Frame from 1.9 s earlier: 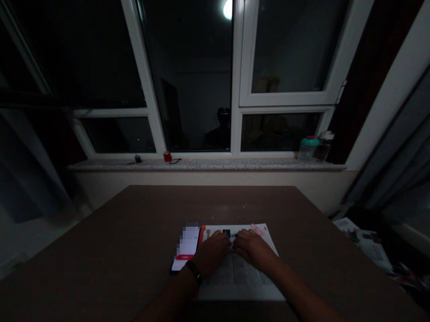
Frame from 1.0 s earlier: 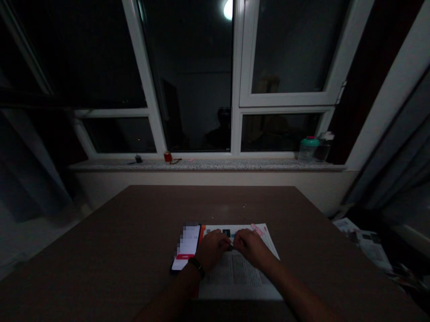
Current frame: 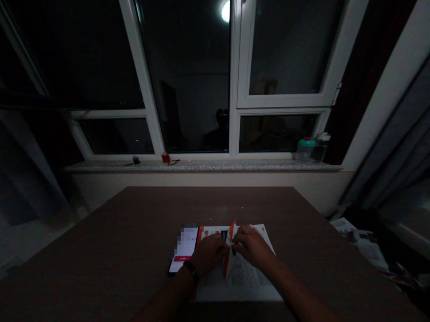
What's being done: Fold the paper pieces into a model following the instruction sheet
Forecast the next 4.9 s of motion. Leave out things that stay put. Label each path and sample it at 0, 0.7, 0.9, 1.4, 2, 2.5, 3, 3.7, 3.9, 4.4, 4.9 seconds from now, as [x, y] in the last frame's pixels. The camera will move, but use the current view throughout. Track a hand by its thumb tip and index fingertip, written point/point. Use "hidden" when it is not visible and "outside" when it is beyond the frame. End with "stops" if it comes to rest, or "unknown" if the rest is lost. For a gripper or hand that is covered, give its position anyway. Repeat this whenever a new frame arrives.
left hand: [225, 249]/[226, 254] [225, 256]/[229, 250] [228, 259]/[230, 255] [228, 252]/[231, 253] [233, 253]/[232, 251] [227, 251]/[231, 252] [225, 250]/[229, 251] [223, 253]/[229, 249] [226, 249]/[228, 246] [224, 245]/[226, 247] [226, 251]/[226, 249]
right hand: [235, 247]/[234, 245] [237, 248]/[234, 249] [234, 256]/[234, 253] [237, 258]/[233, 254] [239, 256]/[233, 254] [236, 256]/[230, 253] [236, 249]/[236, 253] [235, 251]/[234, 248] [234, 248]/[236, 249] [234, 248]/[236, 250] [235, 253]/[233, 250]

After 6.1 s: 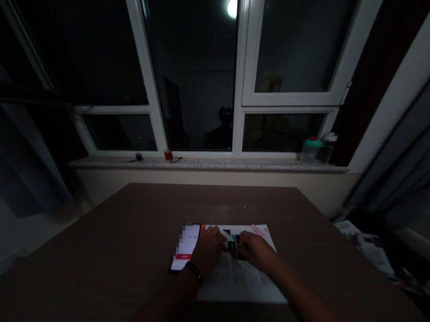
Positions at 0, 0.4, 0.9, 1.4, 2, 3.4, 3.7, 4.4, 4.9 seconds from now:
folded printed paper model: [231, 246] [232, 257] [232, 256] [231, 251] [231, 248] [236, 257] [232, 258] stops
left hand: [221, 243]/[227, 243] [230, 253]/[232, 244] [234, 278]/[234, 239] [232, 265]/[233, 236] [223, 246]/[221, 247] [230, 249]/[229, 245] [228, 248]/[228, 246] [225, 247]/[227, 248] [222, 249]/[229, 254]
right hand: [241, 250]/[240, 252] [237, 261]/[235, 247] [238, 264]/[230, 235] [236, 261]/[228, 236] [241, 253]/[236, 247] [239, 243]/[237, 244] [240, 249]/[242, 249] [240, 247]/[237, 249] [241, 252]/[237, 254]

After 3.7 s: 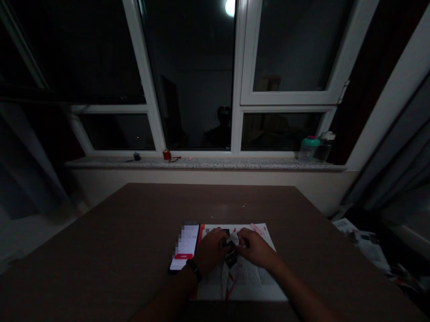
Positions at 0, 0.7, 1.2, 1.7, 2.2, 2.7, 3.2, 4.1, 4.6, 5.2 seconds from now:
folded printed paper model: [231, 257] [233, 253] [231, 255] [232, 253] [232, 253] [233, 253] [232, 248] [237, 249] [234, 251] [231, 251]
left hand: [228, 247]/[227, 245] [224, 246]/[227, 247] [221, 248]/[228, 253] [222, 243]/[228, 247] [224, 248]/[228, 253] [229, 259]/[230, 251] [229, 253]/[229, 247] [230, 253]/[234, 248] [230, 245]/[226, 249] [227, 251]/[224, 243]
right hand: [239, 248]/[241, 248] [239, 246]/[236, 248] [240, 251]/[237, 253] [239, 243]/[236, 246] [241, 247]/[239, 252] [239, 253]/[236, 249] [239, 247]/[239, 244] [238, 236]/[236, 240] [238, 246]/[231, 243] [238, 243]/[237, 241]

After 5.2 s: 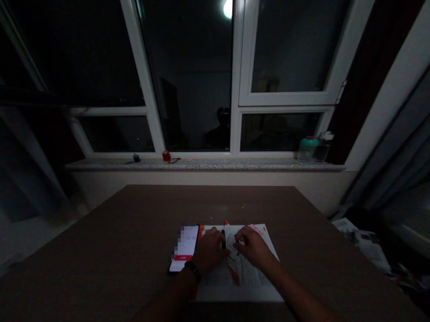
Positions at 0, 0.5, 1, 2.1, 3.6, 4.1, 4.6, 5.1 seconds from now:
left hand: [226, 252]/[224, 245] [224, 248]/[224, 244] [224, 245]/[226, 246] [230, 262]/[231, 254] [224, 256]/[229, 256] [225, 260]/[231, 257] [227, 252]/[229, 255] [224, 243]/[229, 245]
right hand: [238, 245]/[237, 242] [238, 243]/[238, 243] [238, 244]/[239, 246] [236, 258]/[235, 251] [235, 254]/[235, 248] [238, 265]/[238, 259] [238, 254]/[235, 255] [237, 243]/[238, 246]

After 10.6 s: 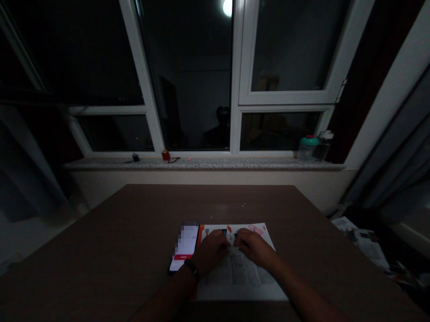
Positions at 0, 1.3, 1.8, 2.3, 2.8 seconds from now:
left hand: [224, 250]/[228, 249] [228, 248]/[224, 250] [225, 251]/[224, 246] [223, 249]/[225, 246] [224, 241]/[228, 240]

